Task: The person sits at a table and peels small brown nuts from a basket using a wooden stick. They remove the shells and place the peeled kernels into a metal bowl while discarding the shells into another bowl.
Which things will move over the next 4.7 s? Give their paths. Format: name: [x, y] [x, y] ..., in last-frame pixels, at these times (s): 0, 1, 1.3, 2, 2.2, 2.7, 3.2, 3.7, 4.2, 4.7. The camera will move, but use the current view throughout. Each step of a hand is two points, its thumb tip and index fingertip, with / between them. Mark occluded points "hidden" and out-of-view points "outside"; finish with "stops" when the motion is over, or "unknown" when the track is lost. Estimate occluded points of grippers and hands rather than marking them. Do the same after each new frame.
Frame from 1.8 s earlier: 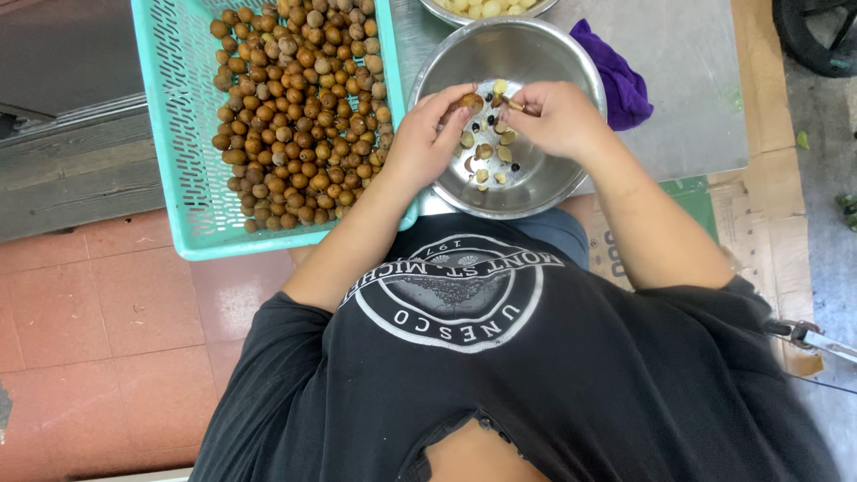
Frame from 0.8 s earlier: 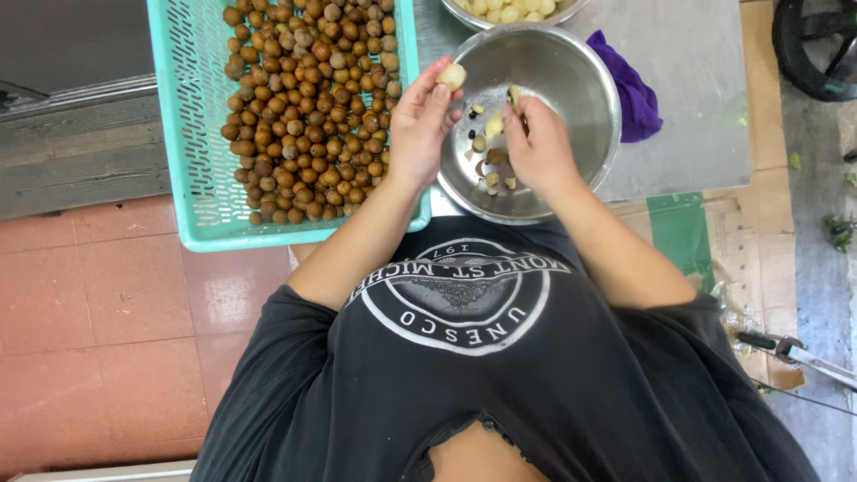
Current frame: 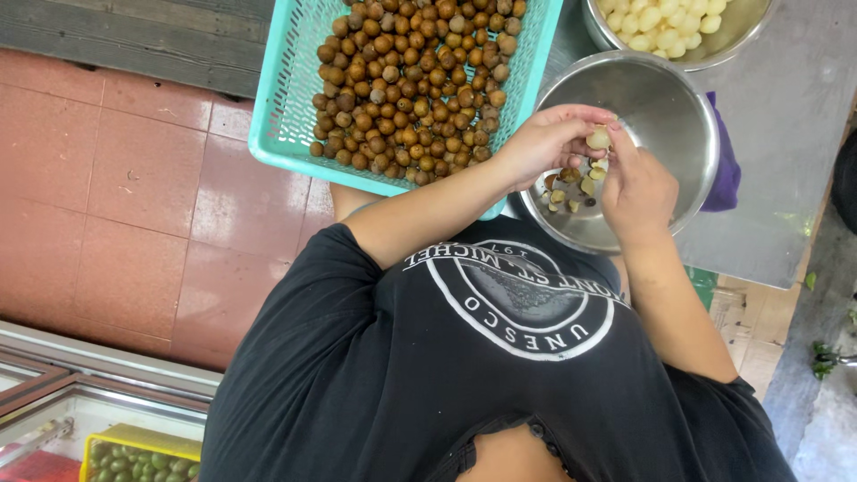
wooden peeling stick: hidden [696, 60] [647, 153] [659, 169] [681, 176] [657, 167] [611, 127] [625, 136] [658, 173] [651, 177]
small brown longan: hidden hidden hidden [583, 88] [578, 109] [581, 114] [581, 102] [584, 104] [591, 114] [562, 127]
left hand: [588, 125]/[602, 121] [484, 34]/[499, 16] [444, 14]/outside [569, 80]/[593, 78] [570, 98]/[591, 101] [577, 110]/[590, 109] [573, 98]/[595, 83] [584, 108]/[599, 85] [596, 106]/[598, 103] [586, 82]/[559, 132]
right hand: [614, 160]/[613, 125] [683, 71]/[712, 28] [633, 155]/[646, 125] [608, 142]/[613, 94] [608, 145]/[601, 96] [603, 136]/[601, 104] [614, 149]/[625, 129] [621, 135]/[623, 124] [613, 142]/[621, 132] [594, 147]/[604, 147]

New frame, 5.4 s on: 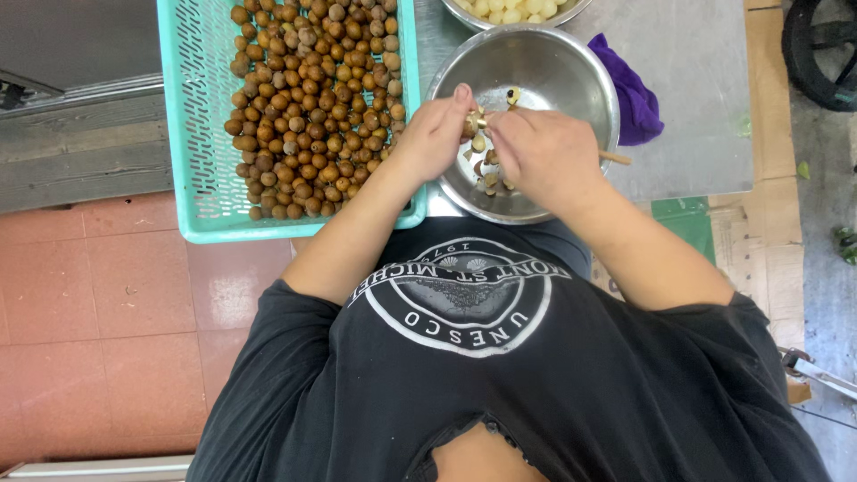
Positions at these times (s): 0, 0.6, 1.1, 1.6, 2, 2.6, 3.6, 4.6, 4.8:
wooden peeling stick: [552, 141] [516, 149] [524, 110] [535, 77] [535, 107] hidden hidden [523, 134] [534, 137]
small brown longan: [471, 123] [476, 127] [491, 101] [489, 97] [449, 69] [487, 85] hidden hidden hidden
left hand: [465, 90]/[468, 126] [471, 90]/[487, 132] [487, 118]/[492, 90] [475, 101]/[486, 84] [445, 77]/[451, 55] [479, 86]/[482, 68] [332, 114]/[332, 98] [420, 103]/[440, 91] [431, 107]/[449, 98]
right hand: [492, 136]/[492, 125] [499, 132]/[497, 140] [507, 109]/[508, 93] [513, 88]/[511, 88] [518, 103]/[522, 101] [504, 102]/[486, 71] [512, 67]/[503, 41] [464, 133]/[436, 96] [472, 138]/[444, 105]

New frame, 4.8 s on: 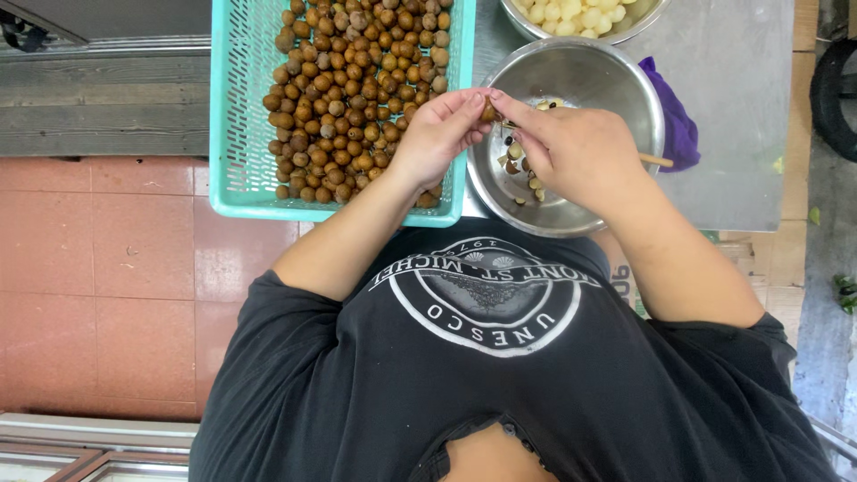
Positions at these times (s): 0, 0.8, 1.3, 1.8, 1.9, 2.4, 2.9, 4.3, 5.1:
wooden peeling stick: [584, 143] [566, 135] [556, 130] [572, 129] [570, 131] [577, 137] [591, 153] [553, 145] [574, 133]
small brown longan: [487, 110] [516, 135] [521, 105] [522, 100] [523, 103] [522, 95] [521, 115] [515, 138] [529, 115]
left hand: [478, 100]/[496, 94] [504, 132]/[518, 131] [516, 106]/[528, 86] [510, 103]/[524, 84] [512, 104]/[526, 84] [516, 105]/[526, 80] [510, 102]/[521, 106] [519, 108]/[505, 152] [524, 126]/[540, 90]
right hand: [520, 135]/[498, 99] [563, 108]/[558, 95] [569, 140]/[564, 104] [556, 143]/[570, 135] [560, 138]/[569, 122] [553, 125]/[560, 115] [537, 136]/[540, 128] [539, 147]/[537, 152] [541, 125]/[538, 107]

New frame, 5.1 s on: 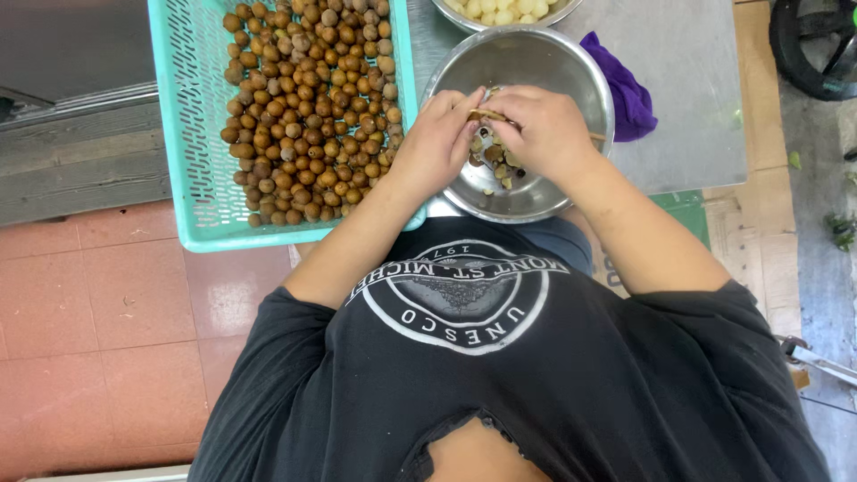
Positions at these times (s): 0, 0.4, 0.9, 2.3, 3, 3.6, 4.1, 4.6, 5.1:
wooden peeling stick: [525, 123] [519, 97] [515, 117] [534, 145] [538, 126] [541, 111] [543, 129] [520, 140] [544, 145]
small brown longan: [478, 112] [466, 98] [481, 109] [469, 109] hidden hidden hidden hidden hidden
small brown longan: hidden hidden hidden hidden hidden hidden hidden [306, 40] [441, 101]
left hand: [475, 124]/[484, 87] [460, 108]/[472, 83] [471, 122]/[478, 105] [457, 101]/[456, 93] [373, 76]/[371, 57] [385, 115]/[363, 80] [265, 86]/[241, 80] [291, 40]/[313, 32] [434, 98]/[454, 78]
right hand: [491, 121]/[485, 103] [499, 105]/[498, 102] [492, 115]/[490, 103] [490, 132]/[474, 92] outside [544, 119]/[534, 85] [551, 140]/[536, 128] [515, 153]/[502, 132] [492, 135]/[467, 92]

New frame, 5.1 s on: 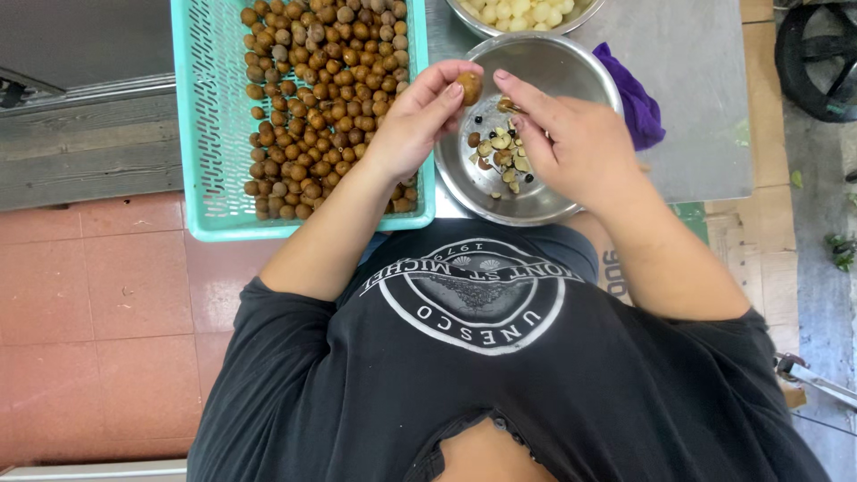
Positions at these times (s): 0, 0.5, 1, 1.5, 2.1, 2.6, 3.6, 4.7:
wooden peeling stick: [569, 134] [594, 128] [579, 133] [555, 121] [528, 108] [563, 139] [573, 130] [517, 139]
small brown longan: [467, 88] [483, 101] [488, 95] [499, 114] [492, 83] [495, 104] [483, 122] [486, 132]
left hand: [461, 84]/[481, 66] [471, 96]/[495, 92] [476, 75]/[487, 102] [487, 118]/[505, 106] [486, 92]/[494, 66] [487, 95]/[499, 90] [480, 90]/[486, 130] [477, 107]/[480, 144]
right hand: [518, 122]/[498, 78] [521, 127]/[491, 92] [519, 118]/[511, 78] [530, 130]/[527, 99] [530, 111]/[523, 97] [520, 120]/[520, 106] [506, 128]/[510, 120] [507, 137]/[506, 155]

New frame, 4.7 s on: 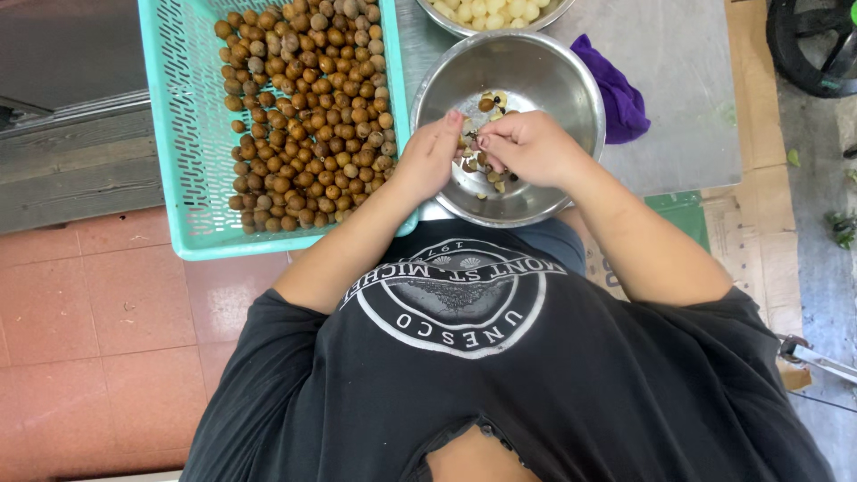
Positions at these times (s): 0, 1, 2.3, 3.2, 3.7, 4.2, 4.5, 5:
wooden peeling stick: [495, 145] [510, 96] [525, 115] [509, 109] [531, 132] [538, 105] [542, 91] [547, 71]
small brown longan: [465, 139] [476, 114] [475, 120] [462, 120] [468, 105] [474, 118] outside hidden
left hand: [453, 116]/[460, 152] [466, 124]/[473, 103] [458, 122]/[468, 111] [446, 101]/[446, 88] [466, 119]/[459, 87] [462, 100]/[478, 95] [487, 137]/[470, 95] [323, 118]/[327, 101]
right hand: [485, 144]/[486, 161] [487, 108]/[484, 105] [504, 123]/[499, 104] [503, 119]/[496, 95] [491, 129]/[467, 101] [499, 121]/[482, 106] outside [555, 81]/[557, 32]

